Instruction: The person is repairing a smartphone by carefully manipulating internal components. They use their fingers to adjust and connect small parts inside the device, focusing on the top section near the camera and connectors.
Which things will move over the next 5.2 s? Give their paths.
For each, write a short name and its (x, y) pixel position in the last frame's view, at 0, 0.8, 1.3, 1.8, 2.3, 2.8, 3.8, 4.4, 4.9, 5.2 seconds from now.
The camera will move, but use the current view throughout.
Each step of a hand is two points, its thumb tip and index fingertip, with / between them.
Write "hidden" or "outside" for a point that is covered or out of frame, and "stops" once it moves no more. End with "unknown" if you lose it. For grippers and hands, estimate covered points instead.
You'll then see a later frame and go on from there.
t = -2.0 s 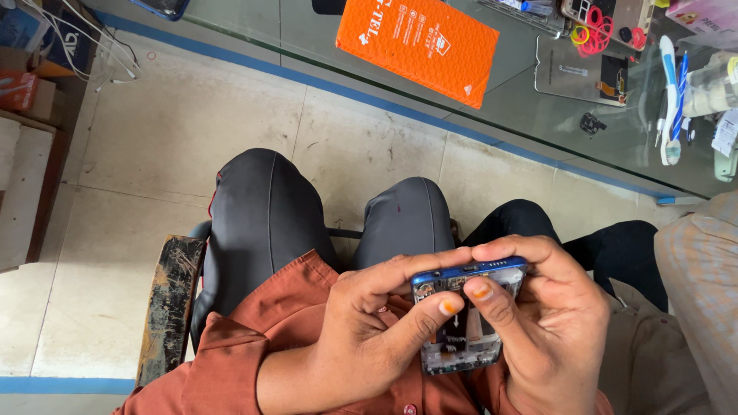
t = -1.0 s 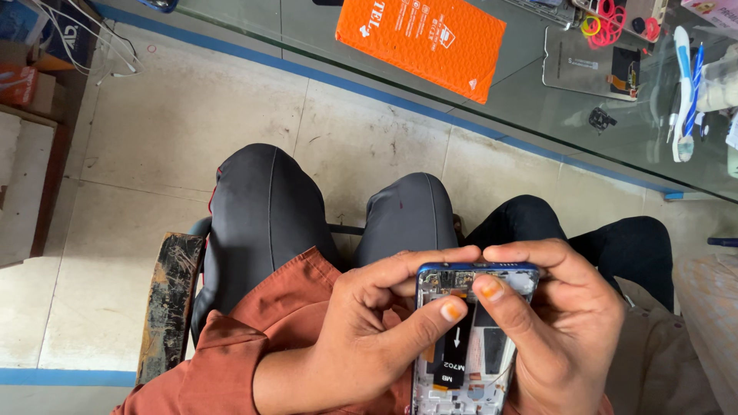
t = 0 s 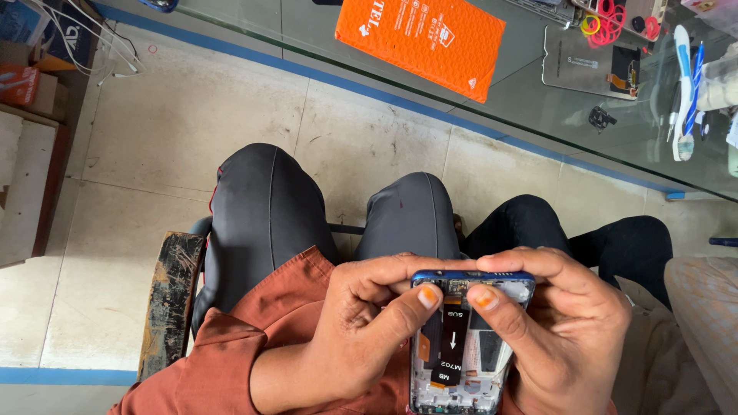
blue smartphone with exposed internals: (465, 347) (449, 345) (456, 353) (464, 362) (492, 348) (493, 355) (485, 325) (489, 339) (491, 331) (491, 330)
left hand: (432, 293)/(465, 270) (417, 273)/(450, 268) (433, 295)/(458, 276) (441, 318)/(468, 292) (448, 363)/(475, 317) (452, 363)/(483, 324) (465, 387)/(495, 369) (467, 360)/(491, 333) (462, 390)/(491, 363) (464, 387)/(491, 366)
right hand: (481, 287)/(488, 261) (472, 305)/(476, 245) (478, 298)/(487, 266) (494, 316)/(507, 283) (508, 362)/(534, 315) (515, 365)/(546, 334) outside/(547, 381) (507, 391)/(546, 357) outside/(545, 385) outside/(549, 386)

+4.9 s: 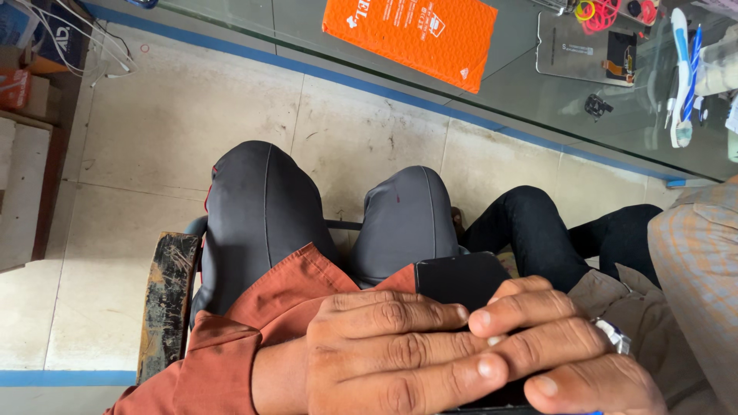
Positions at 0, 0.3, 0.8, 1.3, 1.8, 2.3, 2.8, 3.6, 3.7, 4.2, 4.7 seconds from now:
blue smartphone with exposed internals: (488, 323) (488, 322) (476, 329) (476, 333) (484, 323) (485, 336) (468, 346) (463, 353) (467, 353) (472, 356) (460, 341)
left hand: (458, 384)/(488, 356) (460, 380)/(488, 359) (442, 383)/(473, 362) (449, 385)/(475, 363) (461, 373)/(486, 354) (455, 368)/(485, 343) (436, 296)/(460, 266) (449, 311)/(463, 266) (444, 316)/(463, 254) (437, 320)/(465, 253) (441, 305)/(457, 233)
right hand: (581, 412)/(544, 376) (589, 409)/(548, 377) (558, 408)/(531, 382) (544, 403)/(533, 389) (552, 394)/(538, 381) (551, 400)/(544, 380) (489, 309)/(502, 262) (484, 294)/(497, 273) (487, 294)/(504, 273) (490, 294)/(503, 273) (465, 301)/(493, 253)

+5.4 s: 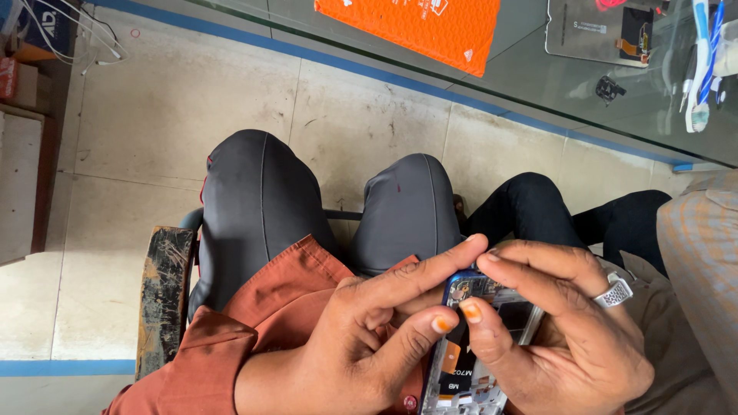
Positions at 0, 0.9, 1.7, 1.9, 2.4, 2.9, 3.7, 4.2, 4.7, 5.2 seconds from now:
blue smartphone with exposed internals: (479, 354) (474, 347) (464, 356) (466, 357) (464, 352) (459, 361) (453, 358) (464, 366) (464, 362) (460, 324)
left hand: (445, 319)/(470, 247) (442, 295)/(467, 244) (435, 304)/(456, 265) (437, 302)/(459, 265) (438, 306)/(458, 257) (449, 316)/(461, 269) (426, 309)/(435, 238) (446, 320)/(451, 252) (443, 318)/(448, 248) (443, 282)/(443, 209)
right hand: (470, 296)/(501, 253) (462, 290)/(494, 245) (498, 303)/(513, 262) (496, 297)/(510, 264) (498, 301)/(511, 267) (502, 316)/(512, 280) (498, 301)/(511, 267) (497, 308)/(519, 288) (492, 294)/(514, 282) (473, 262)/(482, 229)

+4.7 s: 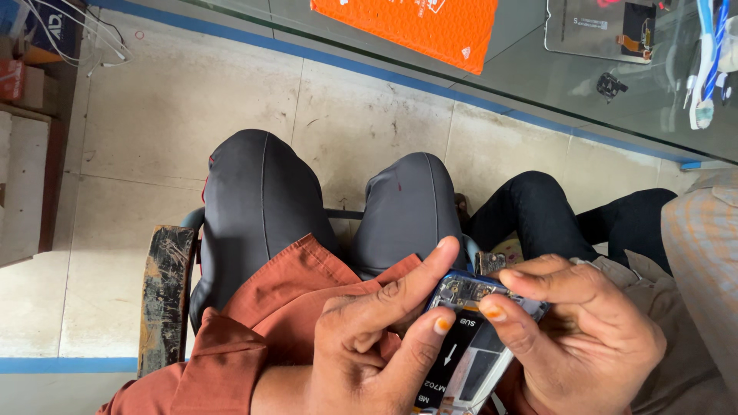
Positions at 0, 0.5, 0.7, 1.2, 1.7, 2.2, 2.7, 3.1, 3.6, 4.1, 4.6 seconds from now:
blue smartphone with exposed internals: (461, 362) (457, 325) (462, 331) (469, 334) (458, 341) (443, 346) (442, 340) (454, 353) (490, 322) (488, 302) (485, 308)
left hand: (440, 319)/(445, 248) (440, 283)/(440, 210) (441, 299)/(449, 221) (446, 301)/(451, 227) (440, 289)/(449, 237) (433, 277)/(434, 239) (437, 268)/(431, 243) (447, 307)/(457, 251) (482, 358)/(493, 319) (480, 378)/(488, 343) (469, 321)/(478, 308)
right hand: (490, 295)/(512, 282) (471, 262)/(479, 230) (476, 264)/(491, 233) (480, 264)/(494, 246) (465, 260)/(482, 253) (498, 300)/(496, 248) (480, 277)/(484, 242) (495, 296)/(512, 262) (518, 353)/(531, 328) (515, 371)/(537, 360) (505, 330)/(532, 324)

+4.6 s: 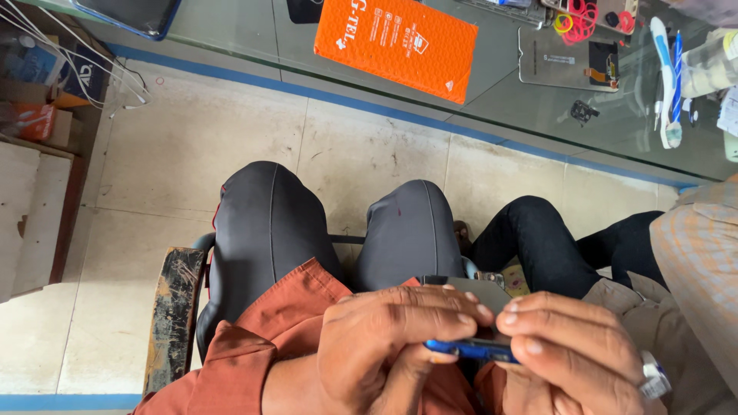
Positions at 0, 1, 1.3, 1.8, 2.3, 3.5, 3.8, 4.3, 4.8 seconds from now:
blue smartphone with exposed internals: (476, 320) (490, 203) (516, 202) (524, 227) (522, 237) (514, 266) (517, 270) (520, 276) (500, 282)
left hand: (458, 331)/(465, 318) (473, 186)/(478, 148) (491, 203)/(492, 172) (499, 221)/(499, 196) (513, 237)/(502, 209) (493, 229)/(500, 194) (485, 223)/(496, 186) (501, 230)/(511, 196) (483, 223)/(491, 197)
right hand: (500, 343)/(524, 336) (520, 173)/(545, 163) (539, 186)/(572, 171) (528, 215)/(574, 190) (535, 221)/(578, 201) (551, 207)/(584, 179) (554, 208)/(583, 183) (552, 214)/(581, 186) (533, 209)/(553, 186)

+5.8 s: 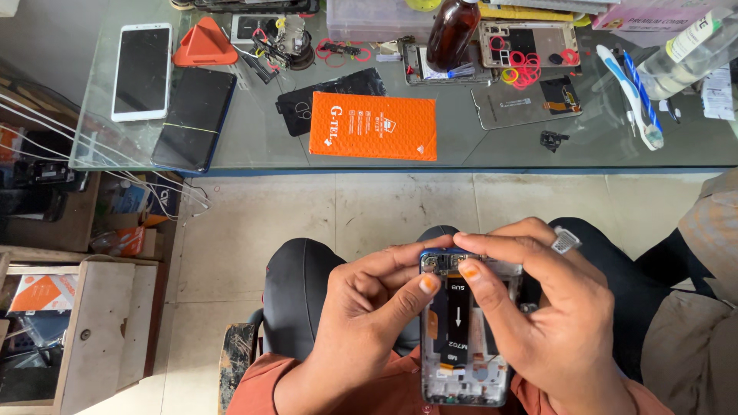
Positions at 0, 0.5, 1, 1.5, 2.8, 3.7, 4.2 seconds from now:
blue smartphone with exposed internals: (468, 326) (471, 325) (471, 328) (462, 332) (447, 323) (454, 349) (429, 288)
left hand: (432, 282)/(446, 241) (428, 275)/(439, 242) (432, 287)/(442, 250) (422, 290)/(433, 268) (422, 281)/(426, 287) (430, 288)/(438, 292) (376, 226)/(382, 242)
right hand: (467, 264)/(467, 235) (447, 281)/(451, 234) (443, 272)/(451, 233) (436, 277)/(438, 244) (424, 282)/(427, 243) (438, 291)/(432, 254) (506, 292)/(490, 228)

